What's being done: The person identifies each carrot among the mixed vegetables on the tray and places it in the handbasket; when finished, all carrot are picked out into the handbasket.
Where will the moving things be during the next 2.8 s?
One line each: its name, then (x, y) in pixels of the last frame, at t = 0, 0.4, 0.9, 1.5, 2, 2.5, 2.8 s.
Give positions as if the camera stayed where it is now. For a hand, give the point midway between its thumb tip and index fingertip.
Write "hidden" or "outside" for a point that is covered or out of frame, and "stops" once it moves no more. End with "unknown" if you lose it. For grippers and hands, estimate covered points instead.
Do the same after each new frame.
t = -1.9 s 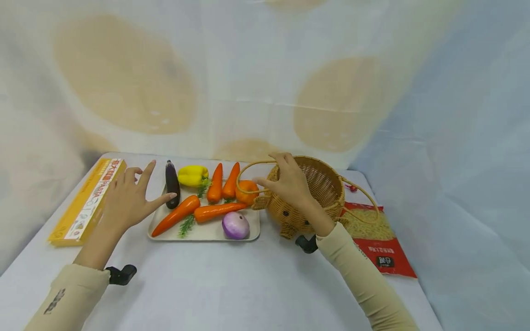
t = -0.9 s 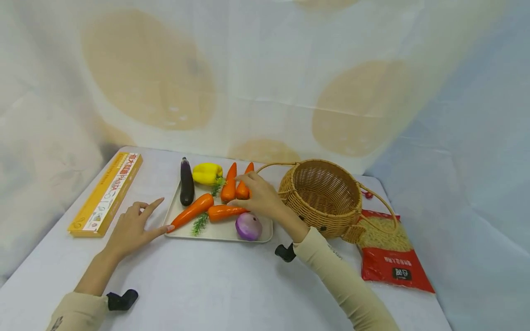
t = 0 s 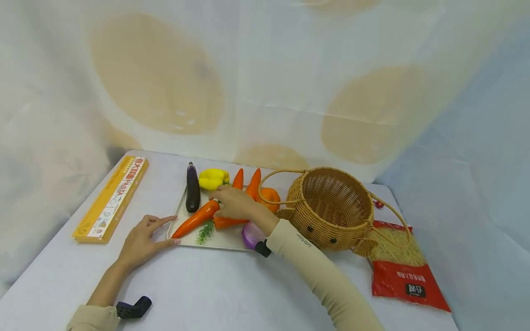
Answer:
orange carrot with green top: (197, 218) (195, 220) (193, 221) (201, 210) (221, 194) (260, 184) (281, 179)
right hand: (213, 207) (206, 212) (205, 214) (214, 205) (235, 193) (273, 184) (293, 181)

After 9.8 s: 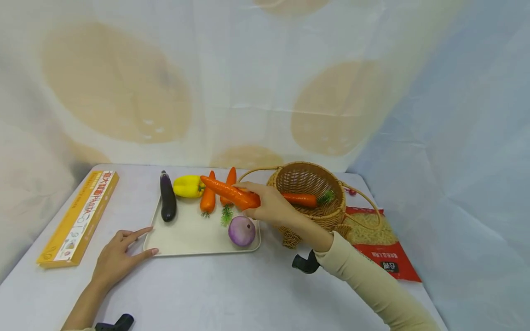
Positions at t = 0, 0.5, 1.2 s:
orange carrot with green top: (232, 192) (265, 188) (306, 177)
right hand: (240, 200) (275, 191) (319, 177)

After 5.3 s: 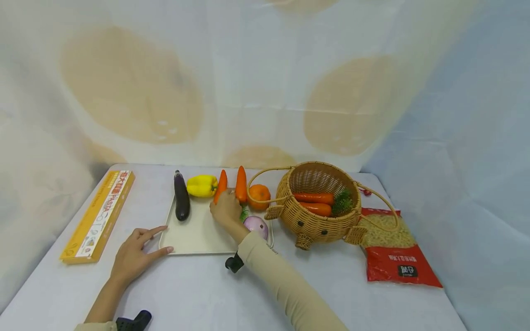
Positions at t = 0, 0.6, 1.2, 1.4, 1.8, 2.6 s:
orange carrot with green top: (221, 189) (222, 188) (225, 190) (230, 189) (246, 187) (312, 176)
right hand: (223, 198) (221, 198) (235, 201) (241, 198) (259, 195) (324, 179)

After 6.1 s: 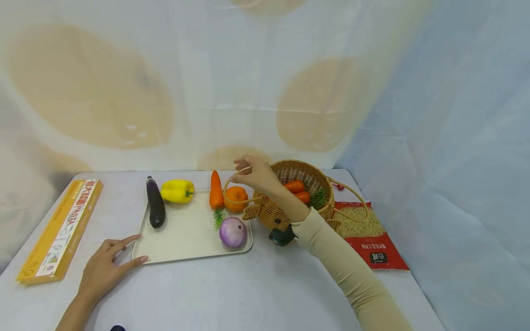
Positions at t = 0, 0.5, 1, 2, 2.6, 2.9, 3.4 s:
orange carrot with green top: (216, 190) (216, 190) (211, 184) (199, 188) (198, 185) (205, 185) (243, 185)
right hand: (233, 171) (201, 182) (207, 188) (204, 192) (204, 189) (214, 191) (247, 189)

